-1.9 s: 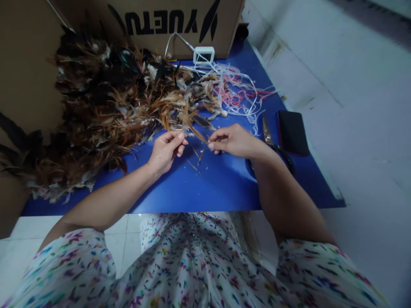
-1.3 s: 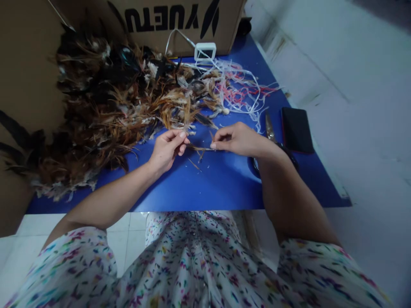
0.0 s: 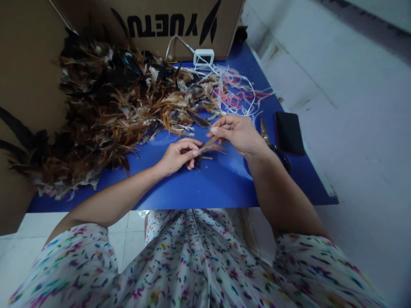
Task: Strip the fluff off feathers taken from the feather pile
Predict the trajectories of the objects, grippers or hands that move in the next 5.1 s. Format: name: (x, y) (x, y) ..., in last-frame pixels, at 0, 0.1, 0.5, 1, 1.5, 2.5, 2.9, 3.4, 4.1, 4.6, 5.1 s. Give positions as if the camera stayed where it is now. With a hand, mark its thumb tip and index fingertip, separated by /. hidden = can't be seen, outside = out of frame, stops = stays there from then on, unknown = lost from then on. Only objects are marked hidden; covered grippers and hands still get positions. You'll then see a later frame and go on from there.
small bunch of brown feathers: (205, 150) (205, 149) (203, 149) (204, 148) (204, 149) (187, 127) (184, 125) (186, 126) (185, 126) (189, 130) (193, 133)
small brown feather: hidden hidden hidden hidden hidden (192, 153) (192, 153) (193, 154) (193, 151) (197, 141) hidden
left hand: (203, 152)/(198, 154) (203, 152)/(197, 155) (203, 150)/(196, 157) (202, 150)/(195, 156) (202, 150)/(195, 157) (189, 134)/(185, 140) (187, 133)/(183, 139) (190, 133)/(185, 139) (189, 133)/(184, 139) (192, 139)/(189, 144) (195, 142)/(192, 148)
right hand: (205, 130)/(213, 130) (205, 130)/(212, 130) (195, 143)/(202, 141) (196, 147)/(200, 145) (196, 147)/(200, 147) (202, 159)/(200, 160) (199, 171)/(200, 170) (200, 174)/(201, 178) (199, 154)/(202, 151) (197, 139)/(203, 131) (195, 140)/(201, 131)

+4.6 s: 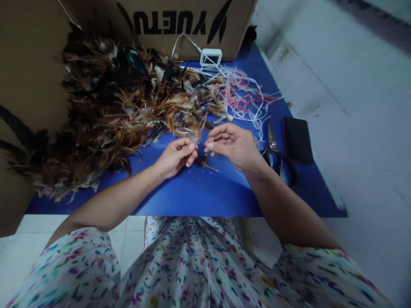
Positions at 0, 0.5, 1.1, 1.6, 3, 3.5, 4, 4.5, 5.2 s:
small bunch of brown feathers: (196, 135) (200, 139) (199, 141) (199, 141) (201, 139) (202, 138) (206, 139) stops
left hand: (199, 145)/(195, 149) (202, 148)/(198, 154) (203, 152)/(199, 157) (202, 152)/(199, 155) (203, 150)/(198, 153) (202, 146)/(196, 151) (204, 147)/(198, 152) (203, 150)/(199, 151) (202, 148)/(202, 153)
right hand: (204, 146)/(211, 137) (202, 147)/(208, 137) (200, 149)/(207, 139) (199, 150)/(206, 140) (199, 149)/(206, 140) (196, 153)/(202, 144) (197, 147)/(201, 146) (200, 143)/(204, 147) (199, 144)/(205, 148)

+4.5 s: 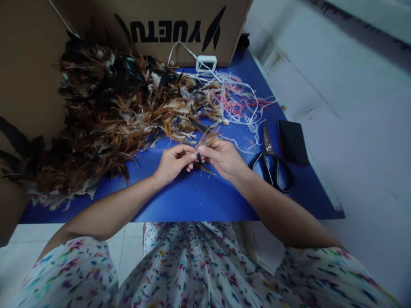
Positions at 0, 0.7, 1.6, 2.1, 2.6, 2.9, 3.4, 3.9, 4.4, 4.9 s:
small bunch of brown feathers: (204, 143) (204, 142) (205, 143) (193, 135) (189, 133) (188, 132) (193, 136) (201, 142) stops
brown feather: (207, 171) (207, 171) (207, 171) (207, 171) (197, 168) (200, 154) (206, 143) (207, 138) hidden hidden
left hand: (200, 155)/(196, 155) (199, 153)/(199, 158) (200, 154)/(196, 157) (194, 145)/(191, 147) (192, 142)/(189, 145) (190, 140)/(187, 144) (195, 146)/(192, 149) (200, 152)/(197, 155) stops
right hand: (197, 148)/(201, 152) (196, 149)/(202, 152) (195, 153)/(197, 149) (203, 152)/(203, 148) (209, 170)/(208, 174) (206, 160)/(209, 161) (203, 154)/(207, 142) (201, 152)/(204, 142) (199, 152)/(204, 144) (195, 154)/(202, 147)

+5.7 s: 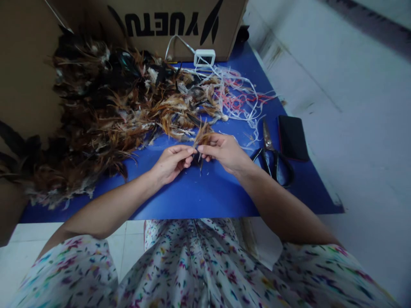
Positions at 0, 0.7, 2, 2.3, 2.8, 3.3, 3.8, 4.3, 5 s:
right hand: (196, 149)/(197, 145) (196, 151)/(197, 150) (198, 144)/(208, 136) (199, 143)/(209, 134) (198, 145)/(207, 136) stops

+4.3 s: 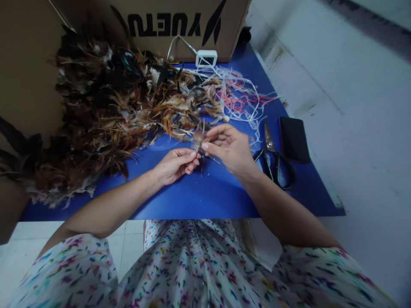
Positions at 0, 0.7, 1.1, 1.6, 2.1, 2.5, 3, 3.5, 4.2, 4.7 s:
small bunch of brown feathers: (198, 141) (198, 141) (199, 141) (196, 140) (186, 128) (186, 128) (187, 128) (189, 129) (190, 131) (193, 134)
thin dark feather: hidden hidden (210, 156) (209, 156) (201, 148) (201, 148) (202, 149) (206, 154) stops
left hand: (201, 153)/(199, 157) (201, 154)/(198, 158) (201, 152)/(197, 156) (200, 151)/(196, 154) (190, 138)/(187, 142) (190, 138)/(187, 142) (192, 140)/(189, 144) (193, 142)/(190, 145) (194, 143)/(191, 146) (197, 146)/(193, 150)
right hand: (199, 146)/(209, 135) (199, 148)/(207, 138) (203, 143)/(211, 132) (201, 143)/(206, 141) (199, 168)/(200, 168) (202, 166)/(201, 169) (200, 147)/(206, 145) (204, 145)/(207, 138) (201, 145)/(205, 142) (198, 144)/(203, 141)

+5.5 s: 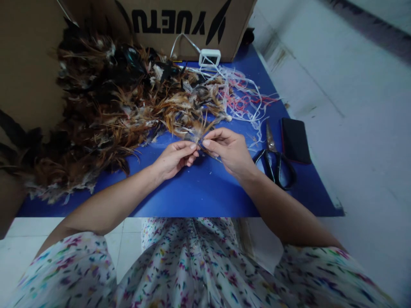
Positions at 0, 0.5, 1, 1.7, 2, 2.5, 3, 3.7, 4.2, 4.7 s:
small bunch of brown feathers: (197, 135) (198, 135) (198, 137) (199, 136) (199, 136) (199, 135) (205, 136) (208, 136) stops
right hand: (201, 142)/(207, 139) (200, 143)/(205, 141) (199, 144)/(205, 141) (198, 145)/(203, 142) (199, 145)/(203, 143) (198, 145)/(206, 136) (193, 147)/(196, 143) (196, 145)/(198, 147) (198, 146)/(201, 151) (197, 148)/(198, 144)

